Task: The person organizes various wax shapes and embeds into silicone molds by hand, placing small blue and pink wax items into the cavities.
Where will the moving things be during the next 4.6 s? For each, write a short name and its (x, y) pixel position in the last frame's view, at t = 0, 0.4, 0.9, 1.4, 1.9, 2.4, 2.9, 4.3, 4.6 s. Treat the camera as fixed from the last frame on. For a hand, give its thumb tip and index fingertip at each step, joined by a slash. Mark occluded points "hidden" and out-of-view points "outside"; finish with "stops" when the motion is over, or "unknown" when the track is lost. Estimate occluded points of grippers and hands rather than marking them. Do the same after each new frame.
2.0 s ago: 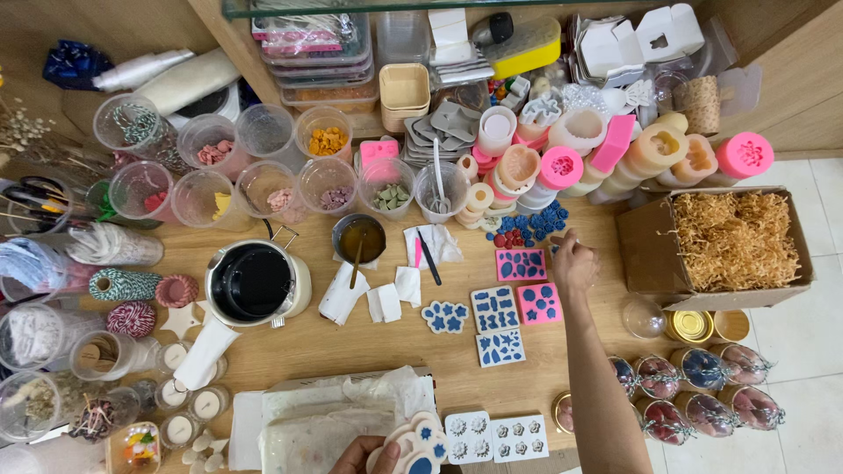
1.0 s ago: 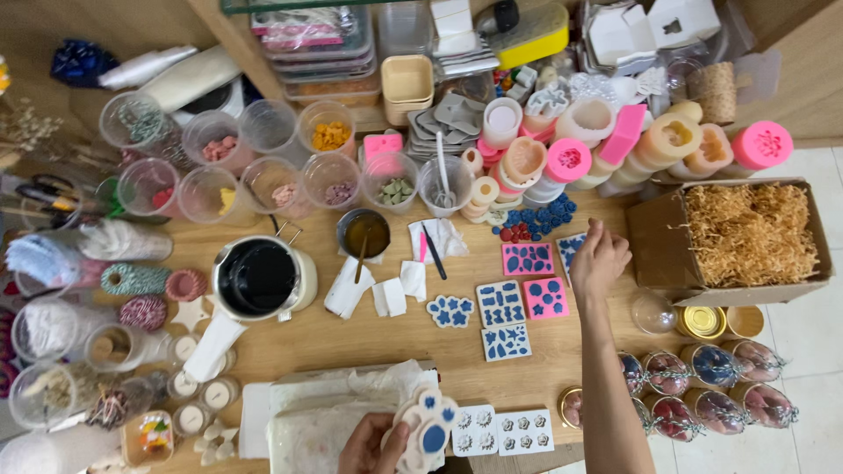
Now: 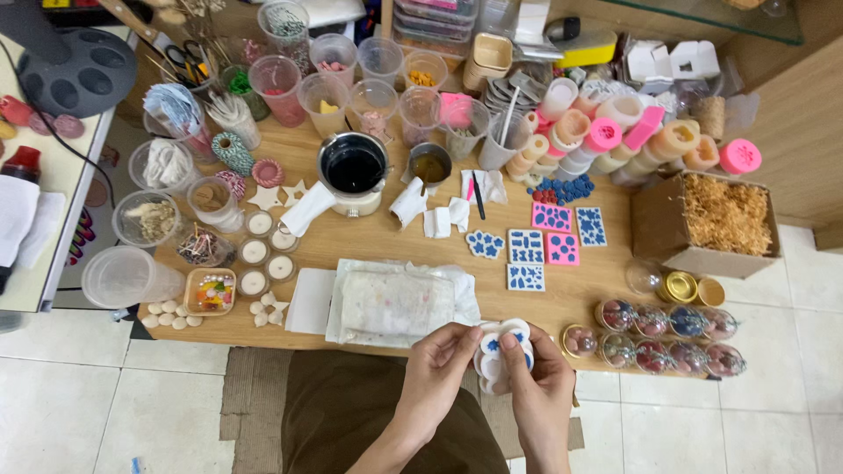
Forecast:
white silicone mold with round cavities: (502, 354) (495, 375) (500, 368) (494, 368) (496, 365) (497, 362) (497, 355) (431, 385) (439, 361)
small blue wax flower: (493, 345) (488, 359) (493, 355) (486, 354) (490, 349) (488, 363) (490, 362) (528, 202) (527, 195)
small blue wax flower: (518, 337) hidden hidden hidden (511, 342) (510, 338) (506, 334) (437, 377) (443, 347)
large round blue wax piece: (526, 359) hidden hidden hidden hidden (510, 371) (511, 356) (442, 397) (448, 369)
left hand: (476, 333)/(486, 344) (473, 337)/(488, 357) (477, 341)/(491, 359) (474, 337)/(491, 350) (477, 335)/(485, 351) (473, 334)/(478, 356) (472, 331)/(477, 355) (404, 369)/(406, 381) (416, 341)/(422, 351)
right hand: (510, 338)/(505, 329) (509, 353)/(501, 342) (514, 350)/(506, 339) (507, 349)/(502, 339) (503, 350)/(520, 323) (490, 376)/(499, 357) (487, 375)/(499, 355) (523, 210)/(545, 196) (537, 216)/(549, 210)

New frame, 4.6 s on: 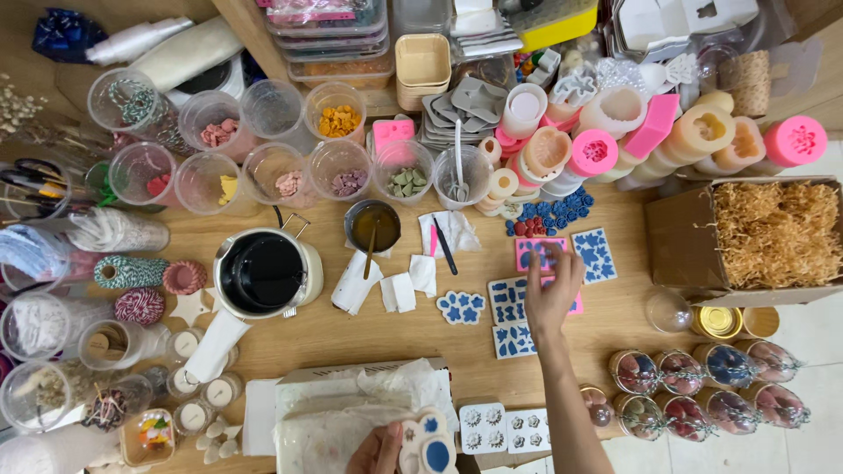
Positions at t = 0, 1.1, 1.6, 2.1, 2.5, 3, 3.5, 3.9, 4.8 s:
white silicone mold with round cavities: (427, 445) outside outside outside outside outside outside (435, 427) (429, 434)
small blue wax flower: (431, 424) outside outside outside outside outside (556, 457) (530, 346) (501, 227)
large round blue wax piece: (437, 456) outside outside outside outside outside outside (436, 430) (434, 444)
left hand: (396, 426)/(406, 432) outside outside outside outside outside outside (404, 406)/(410, 416) (408, 413)/(410, 425)
right hand: (527, 256)/(542, 245) outside outside outside outside outside (557, 470)/(562, 448) (522, 277)/(540, 256) (498, 241)/(499, 228)

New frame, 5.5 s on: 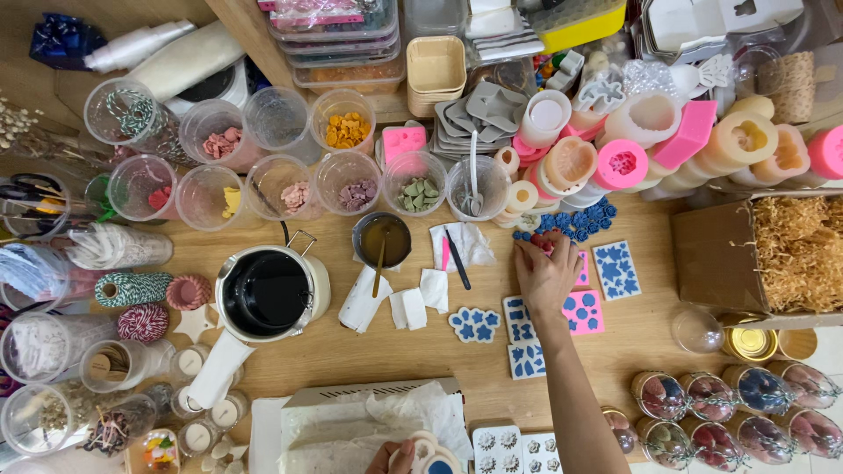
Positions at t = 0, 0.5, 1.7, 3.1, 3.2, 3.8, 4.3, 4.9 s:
white silicone mold with round cavities: (432, 457) (431, 448) (428, 469) outside outside outside outside outside
large round blue wax piece: (440, 469) (432, 446) (430, 455) outside outside outside outside outside
left hand: (410, 438)/(410, 449) (398, 422)/(406, 430) (372, 469)/(390, 452) outside outside outside outside outside
right hand: (518, 249)/(522, 241) (519, 274)/(521, 255) (472, 467)/(449, 435) outside outside outside outside outside

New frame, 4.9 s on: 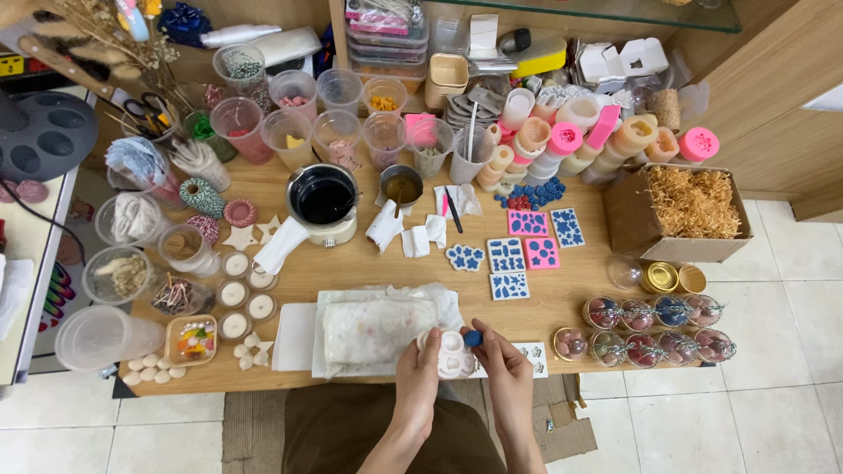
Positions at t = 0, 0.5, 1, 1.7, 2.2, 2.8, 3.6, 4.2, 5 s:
white silicone mold with round cavities: (452, 354) (452, 342) hidden hidden (460, 298) (520, 345) (533, 334) (536, 334) (524, 339)
large round blue wax piece: (472, 338) (521, 288) (563, 202) (558, 196) (568, 186) stops
left hand: (432, 331)/(446, 339) (425, 339)/(438, 346) (333, 233)/(341, 236) (340, 250)/(342, 251) (430, 316)/(435, 317) (434, 399)/(439, 401) (442, 416)/(450, 416) (448, 421)/(455, 422) (445, 416)/(447, 418)
right hand: (487, 335)/(474, 323) (521, 296)/(521, 282) (571, 199)/(573, 200) (577, 197)/(571, 196) (562, 207)/(549, 207) (539, 346)/(535, 336) (536, 324)/(531, 314) (536, 322)/(528, 316) (496, 309)/(541, 285)

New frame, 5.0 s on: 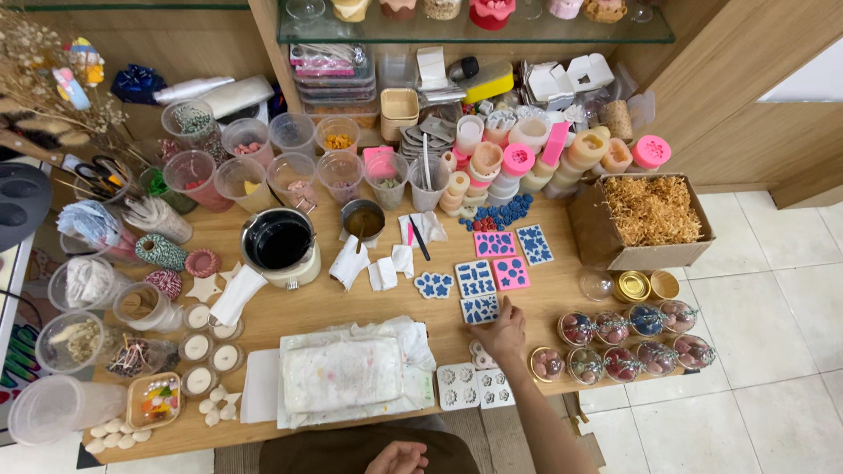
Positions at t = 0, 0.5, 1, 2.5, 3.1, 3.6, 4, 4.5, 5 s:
white rectangular mold with blue leaf and star shapes: (479, 309) (478, 317) (478, 322) (438, 462) (430, 460) (429, 461) (429, 461) (426, 459) (423, 449)
small blue wax leaf: hidden hidden hidden (407, 453) (400, 450) (399, 454) (400, 452) (394, 445) (384, 436)
right hand: (467, 328)/(510, 299) (465, 315)/(500, 303) (501, 306)/(493, 307) (456, 419)/(448, 410) (449, 413)/(444, 409) (447, 418)/(442, 410) (447, 420)/(445, 411) (439, 419)/(439, 410) (429, 419)/(435, 398)

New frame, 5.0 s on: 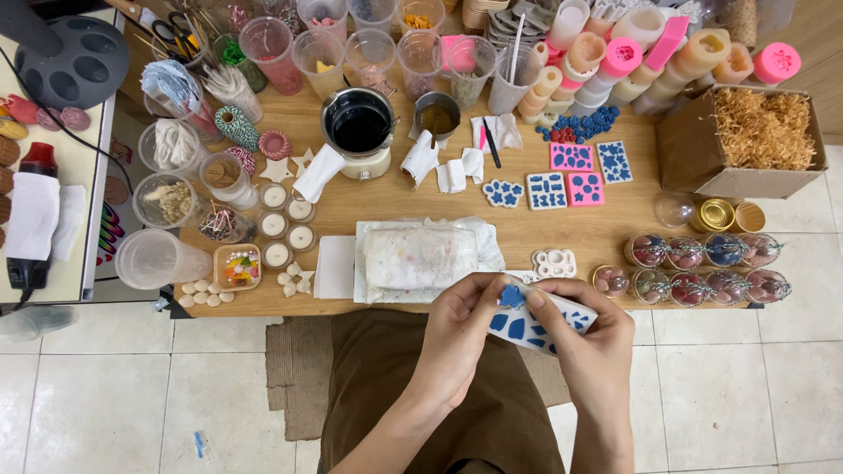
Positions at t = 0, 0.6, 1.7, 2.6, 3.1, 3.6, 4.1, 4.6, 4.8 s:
white rectangular mold with blue leaf and star shapes: (537, 319) (528, 313) (485, 311) (472, 336) (470, 316) (505, 257) (521, 298) stops
small blue wax leaf: (511, 296) (521, 285) (563, 174) (536, 143) stops
left hand: (503, 283)/(517, 289) (498, 280)/(512, 283) (459, 288)/(465, 291) (441, 324)/(443, 329) (440, 300)/(442, 306) (470, 241)/(480, 244) (499, 275)/(504, 282) (506, 286)/(511, 290) (505, 284)/(511, 288)
right hand: (533, 298)/(538, 282) (526, 302)/(534, 279) (568, 185)/(572, 177) (531, 159)/(558, 141) (563, 155)/(581, 150) (551, 248)/(527, 238) (532, 287)/(539, 267) (523, 305)/(543, 281) (524, 306)/(542, 281)

